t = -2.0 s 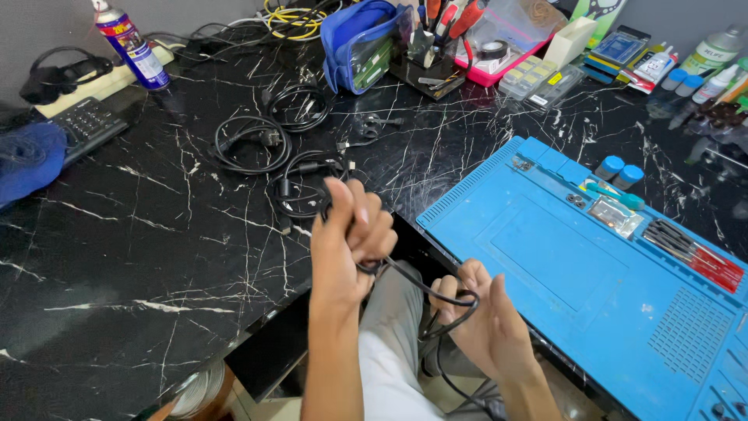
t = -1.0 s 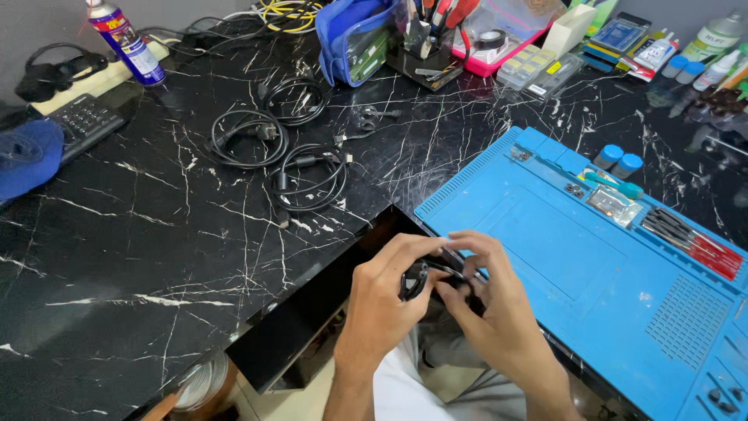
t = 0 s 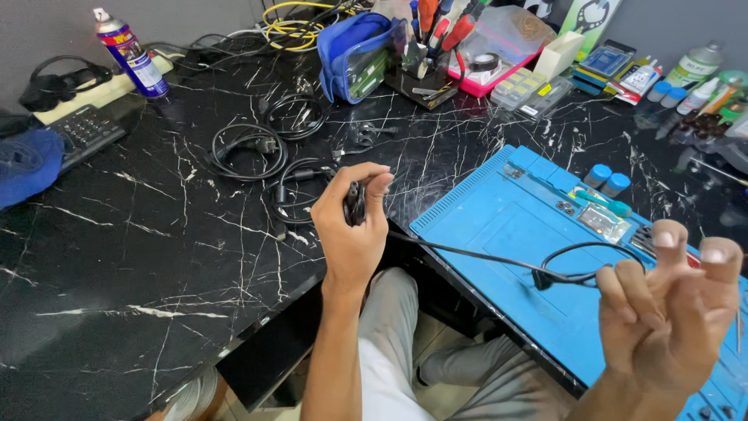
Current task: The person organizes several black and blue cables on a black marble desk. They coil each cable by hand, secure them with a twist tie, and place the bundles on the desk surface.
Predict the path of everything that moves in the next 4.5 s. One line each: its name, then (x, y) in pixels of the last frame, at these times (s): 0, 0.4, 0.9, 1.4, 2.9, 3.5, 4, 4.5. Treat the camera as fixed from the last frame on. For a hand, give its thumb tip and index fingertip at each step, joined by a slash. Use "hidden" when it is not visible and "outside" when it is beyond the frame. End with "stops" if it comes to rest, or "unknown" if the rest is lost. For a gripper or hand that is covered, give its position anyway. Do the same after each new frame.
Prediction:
black power cable: (355, 205) (479, 268) (473, 242) (457, 197) (438, 180) (232, 140) (374, 123) (273, 54)
left hand: (385, 173)/(386, 174) (530, 290)/(550, 275) (520, 245)/(521, 245) (492, 181)/(501, 178) (458, 184)/(467, 175) (224, 109)/(244, 132) (414, 87)/(438, 114) outside/(330, 28)
right hand: (682, 285)/(704, 260) (664, 226)/(661, 232) (574, 202)/(593, 204) (505, 202)/(589, 201) (610, 207)/(580, 172) (655, 219)/(652, 192) (467, 191)/(496, 140) (415, 285)/(389, 256)

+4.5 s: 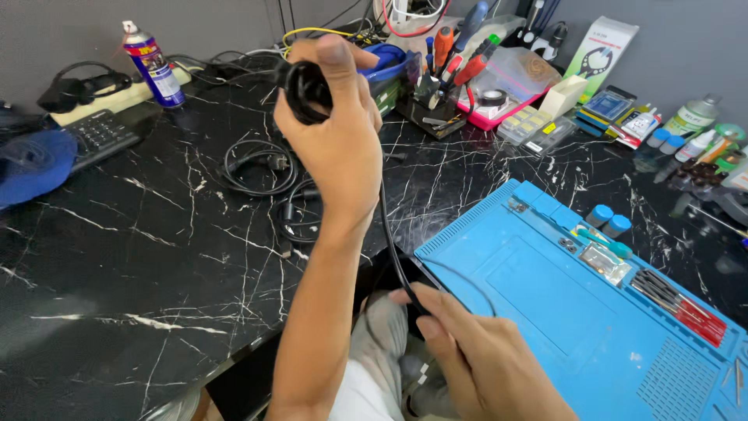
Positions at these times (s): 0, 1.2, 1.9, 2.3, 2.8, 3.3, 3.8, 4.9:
black power cable: (307, 94) (398, 210) (408, 240) (460, 242) (442, 291) (420, 295) (392, 323) (427, 308)
left hand: (326, 41)/(365, 75) (410, 153)/(430, 189) (393, 176)/(415, 230) (498, 245)/(456, 257) (472, 297)/(493, 263) (417, 260)/(426, 295) (366, 260)/(391, 286) (455, 297)/(472, 308)
right hand: (424, 322)/(398, 289) (475, 319)/(445, 303) (525, 290)/(517, 285) (433, 335)/(421, 338) (479, 286)/(486, 276) (452, 300)/(454, 294) (433, 328)/(428, 346) (477, 323)/(464, 317)

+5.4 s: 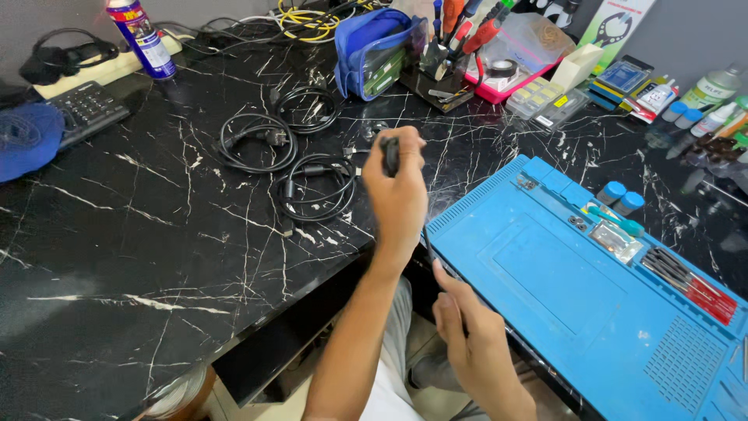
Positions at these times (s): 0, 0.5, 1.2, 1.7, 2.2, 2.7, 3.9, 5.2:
black power cable: (390, 156) (487, 262) (457, 250) (430, 258) (413, 265) (451, 291) (545, 269) (524, 232)
left hand: (410, 134)/(423, 146) (532, 289)/(538, 248) (474, 240)/(480, 235) (452, 241)/(461, 252) (446, 244)/(446, 278) (487, 289)/(476, 312) (536, 254)/(533, 258) (523, 248)/(513, 226)
right hand: (445, 302)/(433, 264) (494, 245)/(518, 239) (486, 289)/(488, 240) (472, 293)/(461, 256) (440, 315)/(445, 282) (460, 305)/(427, 282) (533, 314)/(554, 280) (528, 236)/(545, 243)

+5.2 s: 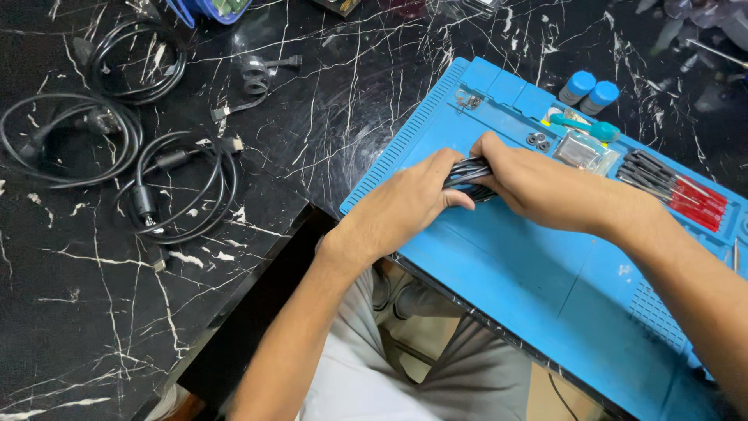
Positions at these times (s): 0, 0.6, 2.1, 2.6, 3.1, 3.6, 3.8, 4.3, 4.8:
black power cable: (470, 179) (469, 189) (463, 207) (487, 218) (495, 237) (488, 266) (489, 275) (483, 268) (489, 264)
black twist tie: (469, 99) (469, 99) (471, 164) (479, 177) (481, 194) (481, 217) (488, 224) stops
black twist tie: (472, 102) (472, 102) (473, 162) (484, 172) (491, 186) (496, 209) (503, 209) (494, 169) (487, 178)
left hand: (470, 205)/(453, 177) (463, 178)/(445, 185) (448, 186)/(454, 140) (471, 200)/(476, 188) (471, 216)/(472, 205) (468, 240)/(466, 228) (472, 247)/(470, 237) (471, 242)/(468, 237) (479, 242)/(475, 232)
right hand: (476, 180)/(499, 183) (491, 114)/(485, 103) (480, 157)/(477, 154) (493, 168)/(487, 164) (500, 184)/(494, 169) (513, 196)/(507, 171) (519, 187)/(522, 165) (496, 175)/(490, 162) (495, 233)/(483, 229)

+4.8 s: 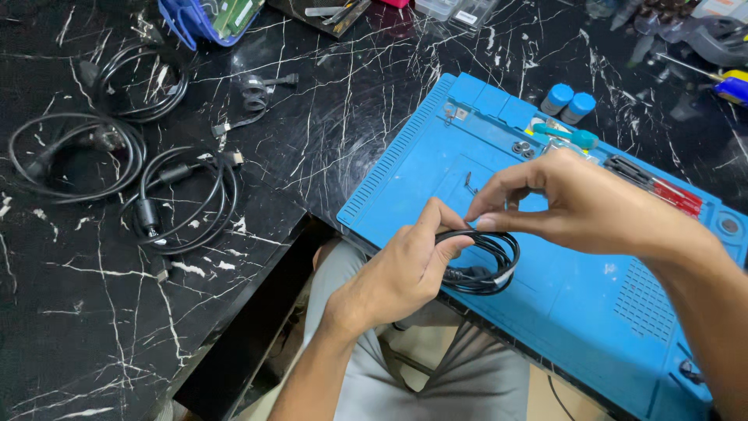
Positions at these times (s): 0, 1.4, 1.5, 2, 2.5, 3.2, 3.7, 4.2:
black power cable: (475, 262) (471, 245) (469, 244) (460, 242) (460, 246) stops
black twist tie: (467, 223) (482, 195) (481, 194) (465, 208) (466, 210) (462, 203) (444, 195) (443, 219)
left hand: (464, 241)/(461, 232) (455, 232)/(446, 234) (455, 230)/(450, 230) (446, 227)/(449, 219) (424, 234)/(454, 214) (444, 233)/(449, 214) (441, 234)/(450, 225) (442, 233)/(447, 227)
right hand: (478, 232)/(468, 229) (499, 199)/(503, 195) (490, 201)/(493, 195) (473, 217)/(487, 205) (477, 202)/(478, 202) (466, 195)/(466, 188) (460, 181)/(455, 185) (452, 212)/(452, 228)

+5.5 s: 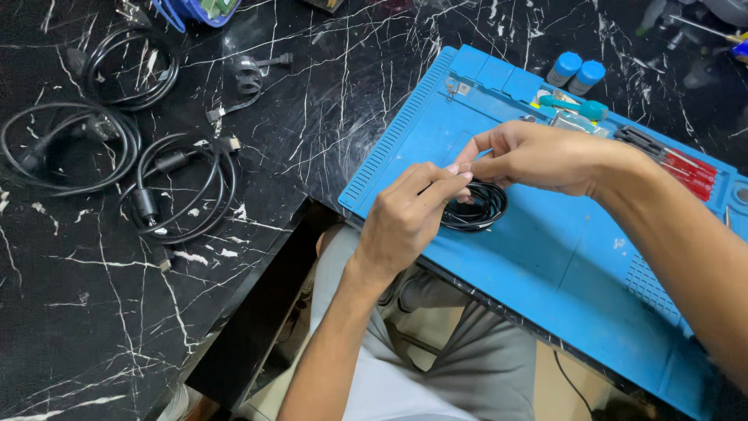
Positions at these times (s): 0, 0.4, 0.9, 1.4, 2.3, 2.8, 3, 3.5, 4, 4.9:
black twist tie: (459, 173) (459, 182) (468, 177) (464, 173) (469, 170) (472, 173) (473, 174) (474, 171) (476, 170) (469, 169)
left hand: (447, 184)/(467, 178) (453, 192)/(475, 195) (460, 195)/(471, 197) (465, 206)/(474, 199) (464, 185)/(472, 187) (473, 177)/(469, 179) (474, 172)/(468, 181) (470, 173)/(468, 172) stops
right hand: (459, 171)/(459, 186) (464, 175)/(455, 184) (465, 173)/(450, 175) (470, 170)/(457, 173) (472, 171)/(464, 153) (480, 170)/(469, 143) (484, 167)/(470, 145) (487, 172)/(478, 164) (484, 178)/(491, 143) (482, 169)/(472, 175)

